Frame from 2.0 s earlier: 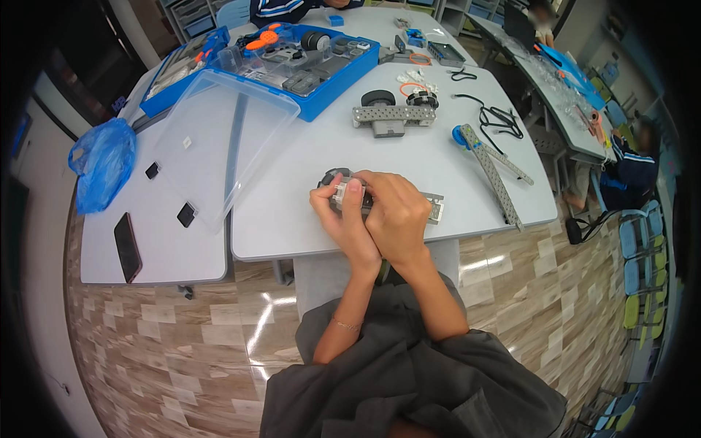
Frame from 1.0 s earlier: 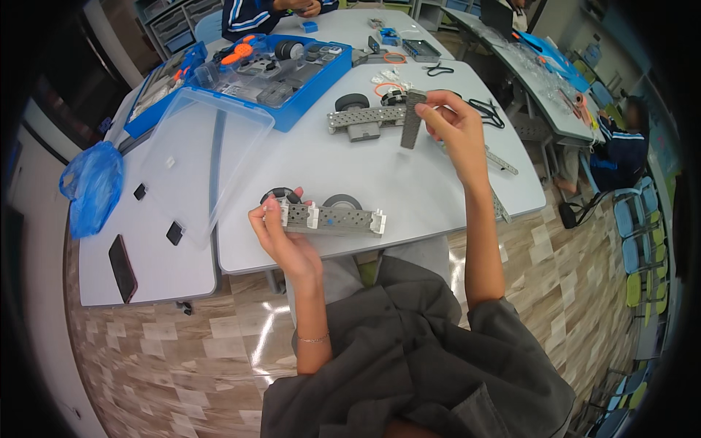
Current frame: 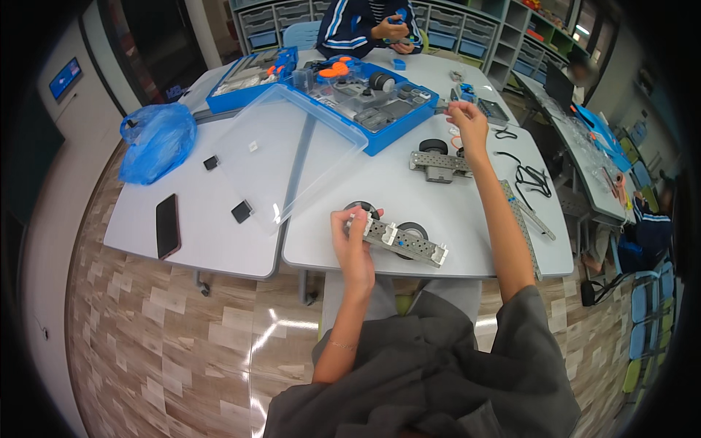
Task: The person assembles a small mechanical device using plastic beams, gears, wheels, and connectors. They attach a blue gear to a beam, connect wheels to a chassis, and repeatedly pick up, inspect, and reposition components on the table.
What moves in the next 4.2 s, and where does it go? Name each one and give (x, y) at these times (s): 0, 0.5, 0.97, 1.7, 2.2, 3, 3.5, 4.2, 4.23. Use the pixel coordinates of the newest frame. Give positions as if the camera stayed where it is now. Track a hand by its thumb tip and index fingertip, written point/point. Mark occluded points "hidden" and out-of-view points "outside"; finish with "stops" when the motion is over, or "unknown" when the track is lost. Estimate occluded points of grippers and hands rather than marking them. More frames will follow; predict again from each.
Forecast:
gray beam chassis with rubber tire: (401, 242) (403, 242) (405, 242) (399, 228) (409, 233) (392, 233) (398, 238) (403, 252) (405, 254)
omni wheel with blue hub: (360, 211) (361, 213) (362, 212) (361, 229) (360, 213) (357, 209) (360, 215) (383, 214) (389, 215)
long dark gray perforated beam: hidden hidden hidden hidden (411, 226) (397, 226) (401, 226) (409, 241) (411, 245)
left hand: (357, 211)/(359, 212) (361, 215)/(358, 213) (360, 214)/(362, 212) (352, 212)/(359, 206) (351, 221)/(378, 192) (371, 206)/(389, 203) (380, 214)/(393, 218) (387, 221)/(405, 225) (390, 224)/(409, 226)
right hand: (450, 107)/(448, 105) (441, 89)/(438, 86) (438, 93)/(433, 82) (406, 237)/(403, 221) (414, 218)/(404, 207) (431, 263)/(421, 236) (441, 259)/(426, 235) (426, 273)/(418, 253) (423, 274)/(414, 255)

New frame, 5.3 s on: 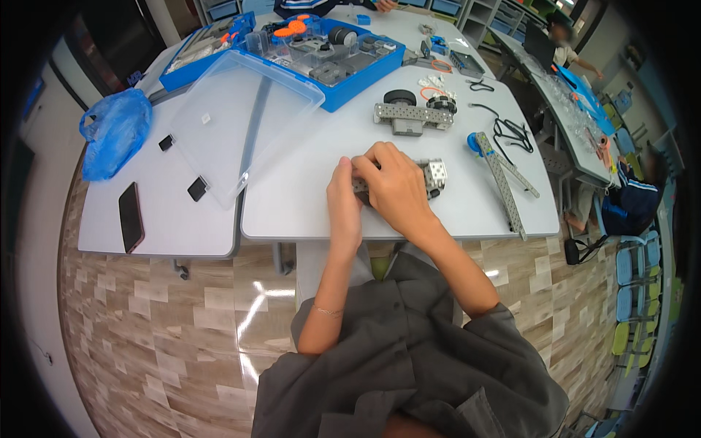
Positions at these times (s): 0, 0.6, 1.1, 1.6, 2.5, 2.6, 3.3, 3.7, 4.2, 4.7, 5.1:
gray beam chassis with rubber tire: (383, 186) (387, 181) (371, 189) (359, 180) (364, 189) (362, 189) (386, 198) (399, 218) (403, 250) (402, 245) (415, 248)
omni wheel with blue hub: (428, 184) (430, 186) (427, 175) (400, 177) (405, 186) (404, 186) (386, 165) (375, 162) (360, 196) (361, 222) (360, 246)
long dark gray perforated beam: (400, 168) (382, 155) (364, 140) (445, 51) hidden hidden hidden hidden hidden hidden hidden
white plastic connector: hidden hidden hidden (407, 164) (415, 175) (413, 175) (397, 153) (398, 148) (389, 187) (404, 215) (398, 238)
left hand: (339, 160)/(365, 167) (341, 169)/(363, 180) (337, 173)/(363, 175) (309, 169)/(336, 176) (315, 174)/(341, 184) (315, 175)/(340, 184) (398, 211)/(377, 189) (412, 209)/(411, 204) (380, 213)/(416, 219) (399, 236)/(391, 222) (399, 250)/(367, 210)
right hand: (365, 175)/(361, 167) (359, 160)/(359, 155) (354, 147)/(355, 137) (470, 50)/(467, 48) (406, 69)/(410, 67) (403, 89)/(407, 93) (392, 188)/(401, 181) (405, 189)/(407, 184) (419, 236)/(415, 200) (408, 228)/(405, 192) (407, 251)/(398, 222)

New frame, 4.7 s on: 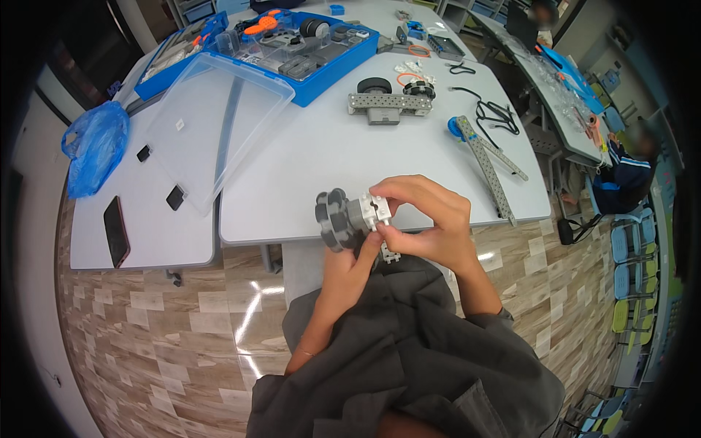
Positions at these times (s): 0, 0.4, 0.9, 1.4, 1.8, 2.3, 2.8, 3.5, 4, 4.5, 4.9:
gray beam chassis with rubber tire: (381, 241) (392, 243) (395, 284) (387, 294) (383, 300) (384, 299) (381, 299) (388, 355) (411, 357) (408, 348) (401, 336)
omni wheel with blue hub: (336, 220) (336, 245) (344, 257) (349, 297) (355, 311) (357, 310) (356, 312) (364, 352) (368, 378) (384, 359) (367, 328)
white plastic connector: (381, 209) (375, 234) (388, 253) (401, 291) (416, 290) (416, 280) (410, 276) (419, 356) (445, 305) (419, 258) (401, 299)
thin metal shaft: hidden hidden hidden hidden hidden hidden hidden hidden (416, 320) (400, 250) (388, 286)
left hand: (378, 231)/(371, 216) (377, 248)/(341, 207) (379, 259)/(358, 234) (392, 294)/(368, 274) (401, 304)/(375, 288) (402, 305)/(376, 286) (401, 326)/(377, 276) (393, 375)/(400, 352) (385, 361)/(373, 365) (373, 313)/(367, 326) (361, 293)/(360, 310)
right hand: (386, 223)/(377, 187) (387, 247)/(373, 218) (397, 273)/(378, 237) (401, 297)/(395, 280) (411, 308)/(407, 278) (413, 301)/(405, 274) (402, 298)/(396, 277) (420, 363)/(415, 349) (428, 327)/(437, 312) (415, 240)/(419, 253) (403, 285)/(395, 289)

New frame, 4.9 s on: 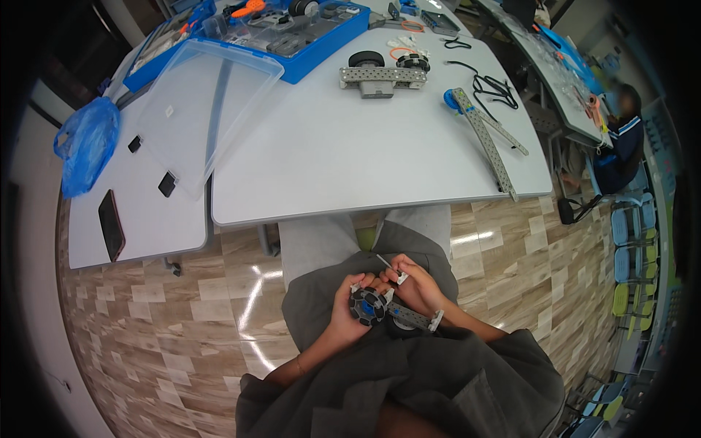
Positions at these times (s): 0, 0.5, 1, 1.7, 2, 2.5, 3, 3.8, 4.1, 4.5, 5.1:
gray beam chassis with rubber tire: (402, 315) (396, 256) (350, 140) (332, 134) stops
omni wheel with blue hub: (367, 308) (339, 245) (314, 133) (302, 160) stops
white plastic connector: (401, 277) (412, 226) (404, 132) (396, 144) (383, 184) (348, 257) (368, 309) (386, 229) (378, 217) (388, 233) (342, 230)
thin metal shaft: (387, 264) (399, 202) (415, 115) (407, 121) (369, 160) (318, 227) (346, 228) (392, 230) (397, 208) (404, 176) (412, 135)
left hand: (360, 272)/(359, 290) (309, 205)/(323, 217) (274, 124)/(284, 114) (270, 142)/(271, 123) (310, 168)/(292, 140) (322, 228)/(325, 241) (331, 277)/(328, 290) (357, 215)/(366, 215) (370, 224)/(366, 219) (392, 242)/(378, 208) (341, 233)/(349, 221)
right hand: (402, 262)/(394, 267) (424, 209)/(409, 214) (416, 123)/(412, 118) (411, 136)/(401, 126) (393, 161)/(375, 158) (345, 270)/(336, 260) (366, 332)/(354, 307) (398, 221)/(363, 197) (403, 213)/(389, 202) (398, 212)/(390, 223) (428, 142)/(404, 142)

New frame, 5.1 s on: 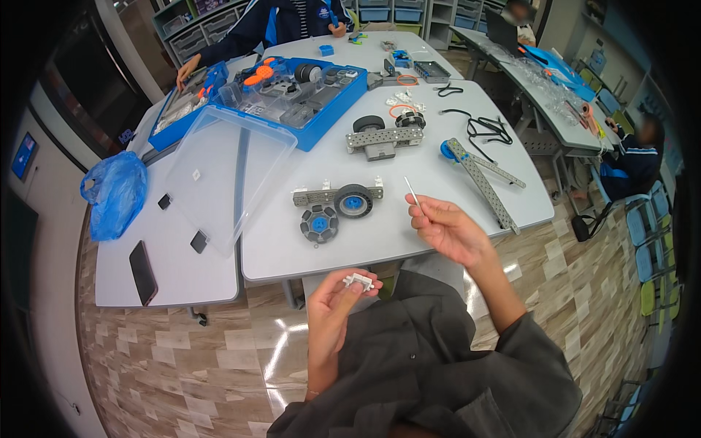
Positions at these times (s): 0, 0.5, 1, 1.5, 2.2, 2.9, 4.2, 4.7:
omni wheel with blue hub: (320, 223) (320, 223) (320, 223) (320, 223) (320, 223) (320, 223) (320, 226) (333, 242)
white plastic connector: (358, 281) (385, 284) (380, 299) (398, 300) (392, 298) (369, 218) hidden hidden
thin metal shaft: (412, 192) (424, 63) hidden hidden hidden hidden hidden hidden
left hand: (357, 284)/(363, 273) (383, 284)/(392, 275) (379, 298)/(387, 290) (396, 301)/(406, 295) (391, 297)/(400, 291) (370, 234)/(364, 210) (336, 238)/(304, 213) (356, 259)/(318, 220)
right hand: (426, 196)/(406, 199) (427, 62)/(423, 65) (418, 49)/(417, 52) (412, 56)/(410, 57) (409, 65)/(404, 63) (376, 210)/(386, 209) (370, 154)/(367, 146) (356, 268)/(332, 233)

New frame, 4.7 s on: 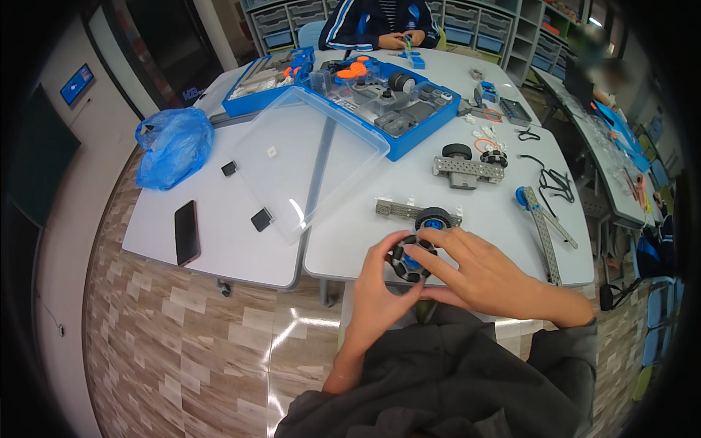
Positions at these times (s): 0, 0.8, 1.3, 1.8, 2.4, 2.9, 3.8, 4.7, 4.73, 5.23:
omni wheel with blue hub: (412, 258) (455, 249) (449, 248) (473, 283) (473, 287) (465, 295) (449, 275) (452, 285) (452, 285) (439, 277)
left hand: (424, 279)/(400, 234) (451, 271)/(434, 225) (440, 256)/(438, 238) (464, 281)/(458, 264) (463, 282)/(473, 269) (462, 291)/(466, 275) (447, 264)/(448, 259) (443, 272)/(446, 282) (442, 271)/(445, 282) (427, 264)/(445, 277)
right hand: (429, 289)/(420, 252) (444, 274)/(465, 221) (447, 272)/(459, 232) (479, 280)/(485, 279) (471, 290)/(487, 282) (459, 301)/(474, 288) (470, 263)/(456, 263) (462, 269)/(458, 259) (461, 268)/(458, 259) (469, 269)/(464, 258)

